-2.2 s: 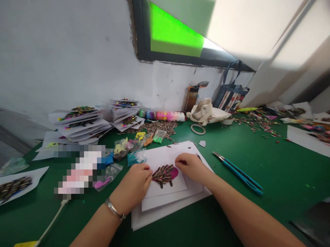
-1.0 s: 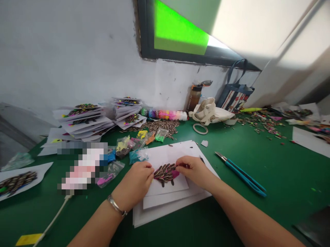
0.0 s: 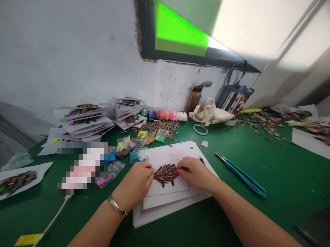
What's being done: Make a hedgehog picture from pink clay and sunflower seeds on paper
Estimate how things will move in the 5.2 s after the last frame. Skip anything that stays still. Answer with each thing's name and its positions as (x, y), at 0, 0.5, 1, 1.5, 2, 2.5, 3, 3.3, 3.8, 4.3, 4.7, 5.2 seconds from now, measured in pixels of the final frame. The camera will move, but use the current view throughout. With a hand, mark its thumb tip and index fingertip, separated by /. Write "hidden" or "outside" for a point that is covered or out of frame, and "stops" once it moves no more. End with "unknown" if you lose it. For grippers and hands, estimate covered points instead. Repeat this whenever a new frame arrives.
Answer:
striped sunflower seed: (171, 145) (171, 145) (170, 144) (170, 142) (176, 174) (175, 172) (173, 173) (175, 172) (174, 172) (174, 172) hidden hidden
striped sunflower seed: hidden hidden hidden hidden hidden hidden hidden hidden hidden hidden (174, 136) (175, 178)
right hand: (179, 169)/(178, 173) (180, 169)/(178, 174) (171, 147)/(169, 148) (176, 146)/(170, 146) (181, 174)/(174, 175) (179, 172)/(175, 176) (177, 174)/(176, 179) (180, 173)/(178, 176) (180, 172)/(178, 177) (174, 139)/(172, 140) (178, 140)/(174, 141) (180, 179)/(174, 179)

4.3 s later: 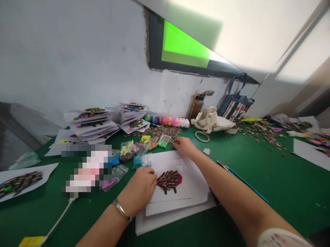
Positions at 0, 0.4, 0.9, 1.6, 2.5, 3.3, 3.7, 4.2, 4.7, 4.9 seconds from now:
striped sunflower seed: hidden (177, 141) (178, 184) (176, 184) (178, 184) (177, 184) (177, 184) hidden hidden hidden
left hand: (157, 178)/(158, 185) (157, 178)/(158, 186) (158, 178)/(160, 183) (158, 179)/(160, 183) (158, 179)/(159, 183) (157, 178)/(159, 182) (150, 179)/(157, 180) (146, 180)/(155, 183) (143, 183)/(154, 185) (143, 183)/(154, 186)
right hand: (177, 144)/(175, 145) (181, 146)/(177, 146) (184, 185)/(177, 185) (179, 185)/(177, 190) (182, 184)/(180, 190) (187, 168)/(180, 166) (186, 163)/(177, 161) (174, 176)/(166, 172) (177, 173)/(169, 173) (178, 173)/(170, 171)

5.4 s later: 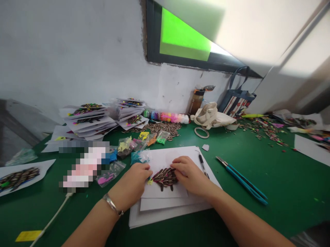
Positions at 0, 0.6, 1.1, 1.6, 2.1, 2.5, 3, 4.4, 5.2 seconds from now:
striped sunflower seed: hidden hidden hidden (181, 147) (182, 164) (180, 168) (179, 168) (182, 156) (178, 170)
left hand: (143, 177)/(152, 180) (142, 181)/(152, 181) (147, 181)/(152, 183) (153, 178)/(152, 184) (151, 178)/(152, 182) (146, 177)/(153, 178) (148, 175)/(152, 180) (150, 176)/(151, 183) (152, 178)/(153, 181)
right hand: (178, 170)/(169, 168) (174, 137)/(172, 138) (183, 142)/(180, 142) (187, 146)/(184, 148) (184, 163)/(181, 166) (182, 168)/(180, 166) (183, 167)/(178, 169) (185, 155)/(182, 159) (184, 171)/(179, 173)

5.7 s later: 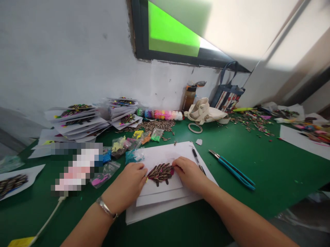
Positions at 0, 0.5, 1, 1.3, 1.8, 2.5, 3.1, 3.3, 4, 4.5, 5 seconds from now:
striped sunflower seed: hidden hidden hidden hidden (179, 142) (174, 171) stops
right hand: (176, 167)/(173, 169) (175, 168)/(172, 170) (177, 166)/(176, 171) (181, 154)/(176, 156) (182, 146)/(177, 146) (179, 171)/(173, 172) (175, 172)/(174, 176) (174, 173)/(172, 176) (178, 172)/(176, 176) stops

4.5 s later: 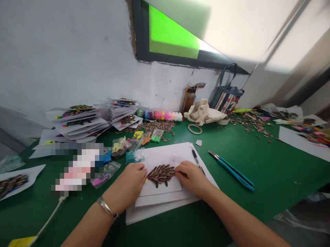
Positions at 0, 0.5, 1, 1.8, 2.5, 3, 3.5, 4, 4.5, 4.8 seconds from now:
small clear bag of green clay: (157, 135) (157, 135) (157, 135) (156, 136) (152, 138) (146, 159) (144, 163) (146, 166) (147, 165) (146, 168)
left hand: (146, 175)/(147, 180) (147, 176)/(147, 181) (143, 176)/(146, 181) (143, 175)/(148, 176) (142, 156)/(142, 151) (144, 154)/(146, 162) (144, 154)/(143, 163) (146, 155)/(143, 166) (146, 157)/(145, 163) (146, 157)/(142, 169)
right hand: (178, 172)/(176, 177) (178, 173)/(175, 178) (178, 167)/(177, 171) (162, 134)/(160, 133) (165, 135)/(165, 136) (159, 155)/(157, 154) (155, 159)/(152, 162) (154, 165)/(158, 168) (157, 161)/(162, 171) (155, 171)/(154, 172)

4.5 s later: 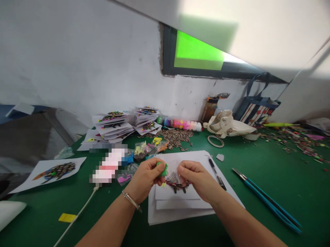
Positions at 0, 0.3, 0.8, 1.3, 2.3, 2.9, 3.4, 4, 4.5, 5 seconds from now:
left hand: (168, 163)/(166, 169) (168, 163)/(163, 173) (170, 164)/(168, 172) (170, 166)/(169, 172) (169, 167)/(166, 174) (170, 168)/(165, 173) (172, 174)/(168, 175) (174, 173)/(172, 175) (173, 171)/(169, 178) (173, 170)/(167, 179)
right hand: (179, 169)/(182, 180) (176, 178)/(175, 179) (179, 166)/(180, 177) (176, 177)/(178, 181) (175, 184)/(175, 182) (176, 181)/(177, 182) (179, 167)/(182, 180) (180, 165)/(178, 170) (174, 178)/(174, 182) (174, 182)/(173, 182)

